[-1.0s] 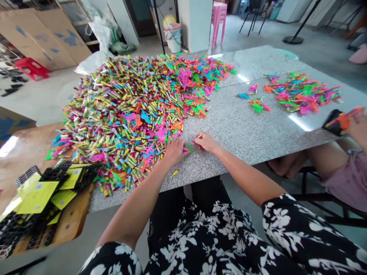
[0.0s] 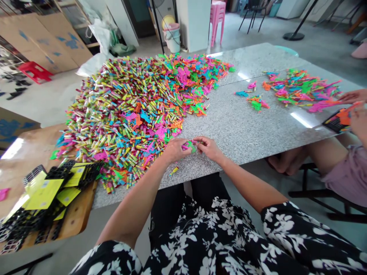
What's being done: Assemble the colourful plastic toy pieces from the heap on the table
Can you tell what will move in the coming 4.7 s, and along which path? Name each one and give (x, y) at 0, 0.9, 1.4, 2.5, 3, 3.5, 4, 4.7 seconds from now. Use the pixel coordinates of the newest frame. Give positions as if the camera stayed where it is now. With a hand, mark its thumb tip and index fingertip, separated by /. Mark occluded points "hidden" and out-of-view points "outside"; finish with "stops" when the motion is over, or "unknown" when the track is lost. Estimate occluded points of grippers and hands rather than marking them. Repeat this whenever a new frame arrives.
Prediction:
green and pink toy gun: (189, 146) (242, 108) hidden hidden hidden hidden hidden hidden
foil-wrapped candy tube: (195, 142) (235, 115) hidden hidden hidden hidden hidden hidden
green toy gun: hidden hidden hidden (176, 156) (182, 157) (185, 158) stops
yellow candy tube: hidden hidden hidden (179, 146) (186, 149) (186, 150) (188, 151) (190, 151)
left hand: (190, 149)/(190, 144) (176, 155)/(177, 148) (165, 144)/(163, 144) (177, 162)/(178, 154) (179, 157)/(181, 155) (181, 158)/(183, 156) stops
right hand: (195, 144)/(193, 141) (227, 124)/(226, 119) (181, 155)/(178, 155) (181, 151)/(182, 149) (184, 152)/(183, 150) (187, 153)/(184, 151) stops

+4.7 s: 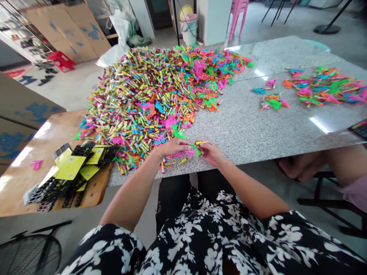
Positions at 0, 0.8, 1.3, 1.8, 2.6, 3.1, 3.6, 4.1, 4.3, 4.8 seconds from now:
green toy gun: (196, 150) (196, 150) (197, 151) (257, 108) hidden hidden hidden hidden hidden hidden
yellow candy tube: (200, 143) (201, 143) (201, 145) (254, 117) hidden hidden hidden hidden hidden hidden
pink toy gun: hidden hidden hidden (177, 143) (168, 146) (173, 149) (181, 153) (291, 115) (306, 119) (306, 119)
yellow candy tube: hidden hidden hidden hidden (181, 144) (185, 142) (187, 147) (268, 125) (295, 117) (295, 117)
pink toy gun: hidden hidden hidden hidden hidden hidden hidden (179, 121) (176, 122) (168, 127)
left hand: (193, 149)/(194, 149) (193, 149)/(193, 150) (193, 150)/(193, 150) (179, 142)/(180, 134) (175, 142)/(173, 136) (181, 142)/(181, 138) (188, 151)/(188, 143) (188, 135)/(177, 122) (188, 135)/(184, 123) (174, 127)/(173, 127)
right hand: (199, 145)/(197, 143) (199, 145)/(197, 142) (199, 148)/(196, 145) (242, 122)/(241, 122) (186, 142)/(188, 142) (189, 141)/(190, 138) (191, 146)/(189, 143) (240, 124)/(240, 124) (213, 133)/(211, 131) (191, 138)/(188, 136)

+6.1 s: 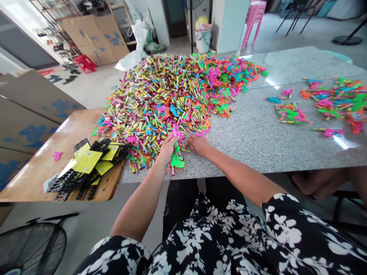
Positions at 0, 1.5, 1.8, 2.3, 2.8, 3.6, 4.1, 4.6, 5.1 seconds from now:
pink toy gun: (177, 133) (184, 132) (186, 132) (189, 133) (193, 135) (237, 121) (280, 119) stops
foil-wrapped candy tube: (186, 138) (193, 138) (195, 138) (198, 141) (201, 142) (234, 133) (268, 117) stops
green toy gun: (177, 148) (177, 148) (177, 148) (177, 148) (177, 148) (197, 144) (192, 143) (190, 139) (194, 139)
left hand: (181, 136)/(180, 140) (187, 134)/(186, 140) (187, 135)/(188, 139) (191, 136)/(190, 140) (194, 139)/(196, 143) (194, 137)/(195, 141) (193, 143)/(188, 138) (194, 141)/(188, 137) (196, 141)/(192, 138)
right hand: (190, 144)/(188, 143) (195, 139)/(195, 138) (195, 140)/(195, 139) (200, 140)/(199, 142) (199, 145)/(199, 147) (232, 132)/(231, 133) (203, 145)/(204, 148) (200, 140)/(201, 142) (203, 140)/(202, 140)

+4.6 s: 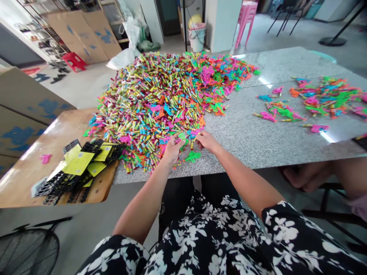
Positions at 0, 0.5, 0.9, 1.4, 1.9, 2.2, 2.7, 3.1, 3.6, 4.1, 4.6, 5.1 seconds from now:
green toy gun: (182, 137) (185, 137) (188, 138) (199, 139) (206, 141) (263, 117) hidden hidden hidden hidden hidden hidden
yellow candy tube: (194, 139) (193, 143) (194, 142) (204, 140) (210, 143) hidden hidden hidden hidden hidden hidden hidden
green toy gun: (193, 157) (193, 157) (193, 157) (193, 157) (197, 155) (198, 154) (193, 150) (192, 150) (194, 151) (208, 153) (223, 142) (220, 146)
yellow candy tube: hidden hidden hidden hidden hidden hidden hidden (192, 141) (193, 144) (209, 151) (214, 141) (212, 147)
left hand: (187, 140)/(181, 136) (190, 140)/(185, 137) (192, 141)/(187, 137) (202, 144)/(198, 142) (204, 146)/(200, 139) (194, 158)/(188, 153) (189, 155)/(184, 151) (189, 147)/(188, 146) (189, 147)/(188, 148) (203, 150)/(199, 153) (211, 145)/(209, 145) (211, 147)/(207, 149)
right hand: (194, 139)/(195, 141) (197, 139)/(196, 138) (198, 139)/(196, 139) (205, 139)/(203, 139) (214, 138)/(213, 138) (228, 125)/(225, 126) (190, 145)/(192, 146) (194, 142)/(194, 141) (194, 146)/(190, 143) (206, 156)/(203, 155) (216, 142)/(213, 140) (213, 151)/(210, 147)

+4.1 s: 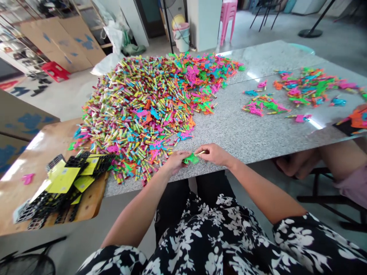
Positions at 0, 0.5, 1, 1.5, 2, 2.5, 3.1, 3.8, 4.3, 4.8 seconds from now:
green toy gun: (191, 159) (200, 150) (197, 154) (250, 107) hidden hidden hidden hidden hidden hidden
yellow candy tube: (200, 153) (205, 142) (203, 149) (254, 115) hidden hidden hidden hidden hidden hidden
orange toy gun: hidden hidden hidden hidden (192, 120) (167, 130) (169, 137) (174, 145) (180, 152) (183, 154)
foil-wrapped candy tube: hidden hidden hidden hidden hidden (191, 129) (186, 134) (183, 136) (186, 138) (186, 141)
left hand: (194, 152)/(191, 156) (202, 146)/(201, 146) (202, 148)/(199, 150) (192, 139)/(191, 124) (192, 129)/(194, 122) (173, 135)/(172, 131) (175, 140)/(175, 139) (178, 145)/(178, 146) (183, 150)/(183, 152) (185, 152)/(185, 154)
right hand: (198, 158)/(195, 157) (206, 143)/(203, 141) (204, 152)/(201, 148) (245, 120)/(245, 119) (213, 133)/(213, 134) (192, 132)/(191, 130) (190, 135)/(191, 136) (185, 138)/(185, 136) (188, 140)/(187, 141) (187, 140)/(186, 142)

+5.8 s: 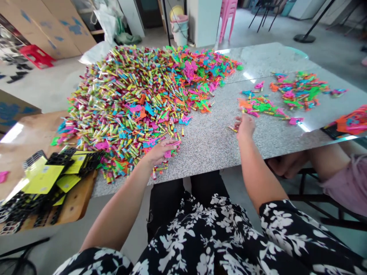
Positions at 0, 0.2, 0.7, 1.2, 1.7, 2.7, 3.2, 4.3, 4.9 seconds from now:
orange toy gun: (245, 104) (269, 101) stops
yellow candy tube: (233, 129) (232, 128) (192, 136) (187, 142) (186, 145) (217, 131) hidden hidden hidden
pink and green toy gun: (169, 153) (171, 150) (181, 146) (184, 149) (185, 151) (209, 133) (277, 113) stops
orange toy gun: hidden hidden hidden hidden hidden hidden hidden (176, 121) (167, 140)
yellow candy tube: hidden hidden hidden hidden hidden hidden hidden (192, 119) (185, 128)
left hand: (179, 146)/(179, 143) (178, 144)/(176, 141) (188, 146)/(186, 149) (189, 150)/(186, 153) (188, 153)/(186, 154) (187, 136)/(186, 128) (191, 117)/(193, 110) (178, 119)/(178, 117) (169, 140)/(166, 136)
right hand: (238, 115)/(235, 116) (232, 128)/(234, 127) (194, 137)/(196, 136) (187, 141)/(188, 141) (186, 141)/(187, 144) (219, 128)/(220, 130) (224, 131)/(222, 131) (196, 127)/(192, 120) (185, 131)/(186, 131)

